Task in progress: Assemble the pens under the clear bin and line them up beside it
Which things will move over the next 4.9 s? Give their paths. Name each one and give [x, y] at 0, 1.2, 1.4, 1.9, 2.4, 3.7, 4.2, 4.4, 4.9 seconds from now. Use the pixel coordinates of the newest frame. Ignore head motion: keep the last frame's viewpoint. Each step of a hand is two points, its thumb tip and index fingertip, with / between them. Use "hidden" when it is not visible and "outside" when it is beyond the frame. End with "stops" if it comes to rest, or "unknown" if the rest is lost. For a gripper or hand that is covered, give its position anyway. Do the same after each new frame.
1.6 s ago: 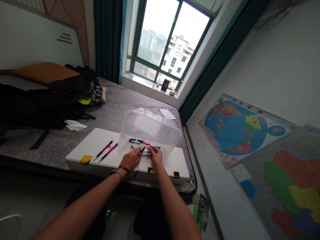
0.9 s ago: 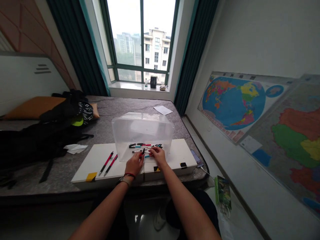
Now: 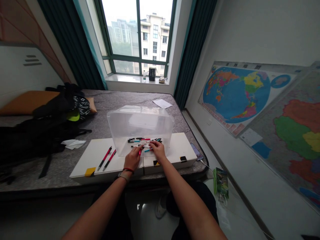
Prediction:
thin white pen refill: [147, 145] [146, 145] [145, 145] [144, 151] [144, 151] [148, 145] hidden hidden hidden
right hand: [150, 144]/[149, 142] [147, 144]/[147, 141] [147, 144]/[146, 142] [139, 151]/[137, 150] [141, 151]/[138, 151] [149, 145]/[149, 144] [155, 146]/[153, 145] [154, 144]/[152, 144] [150, 144]/[150, 144]

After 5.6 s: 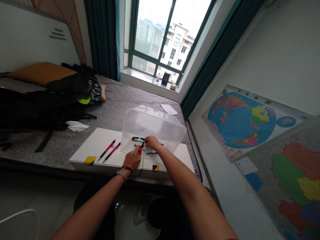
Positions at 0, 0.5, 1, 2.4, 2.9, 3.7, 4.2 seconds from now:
right hand: [147, 144]/[145, 143] [147, 144]/[145, 142] [153, 141]/[150, 139] [146, 148]/[147, 147] [146, 143]/[147, 142] [146, 144]/[147, 142] [155, 133]/[154, 131]

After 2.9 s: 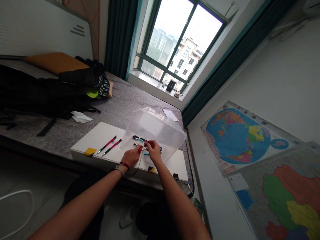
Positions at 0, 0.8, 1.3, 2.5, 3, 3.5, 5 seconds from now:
thin white pen refill: hidden hidden hidden [153, 146] [147, 158] [144, 153] [144, 152]
right hand: [147, 143]/[148, 143] [147, 144]/[148, 143] [157, 135]/[155, 133] [153, 141]/[152, 139] [145, 153]/[143, 150] [144, 151]/[141, 147] [143, 152]/[139, 150]

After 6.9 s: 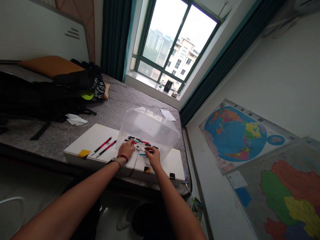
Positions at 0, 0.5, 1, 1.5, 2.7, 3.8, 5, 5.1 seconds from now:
red and black pen: [134, 142] [135, 143] [135, 144] [136, 145] [138, 148] stops

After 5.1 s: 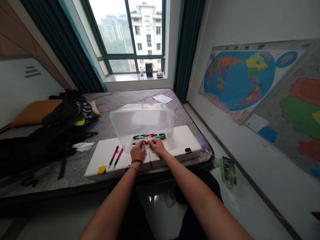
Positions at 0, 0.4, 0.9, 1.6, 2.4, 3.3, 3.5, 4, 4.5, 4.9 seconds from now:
red and black pen: [145, 143] [147, 140] [146, 139] [144, 138] [146, 139] [149, 138] [147, 140] [138, 137] [134, 140] [136, 142]
right hand: [148, 141]/[150, 145] [151, 140]/[152, 139] [152, 139]/[152, 137] [151, 133]/[152, 134] [153, 134]/[154, 134] [157, 132]/[158, 133] [153, 131]/[155, 131] [153, 128]/[153, 126] [153, 137]/[152, 137] [152, 137]/[152, 137]

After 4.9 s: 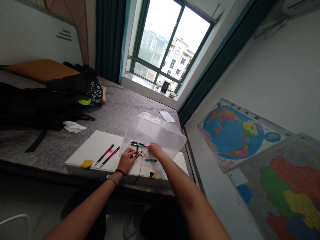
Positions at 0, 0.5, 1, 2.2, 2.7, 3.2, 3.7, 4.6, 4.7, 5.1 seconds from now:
red and black pen: [137, 150] [133, 154] [130, 152] [137, 152] stops
small pen tip cone: hidden [151, 145] [141, 154] [145, 153] stops
right hand: [151, 150]/[150, 151] [150, 145]/[149, 142] [143, 153]/[143, 152] [146, 153]/[146, 152] [146, 150]/[145, 153] [145, 152]/[145, 154] [148, 149]/[145, 156] stops

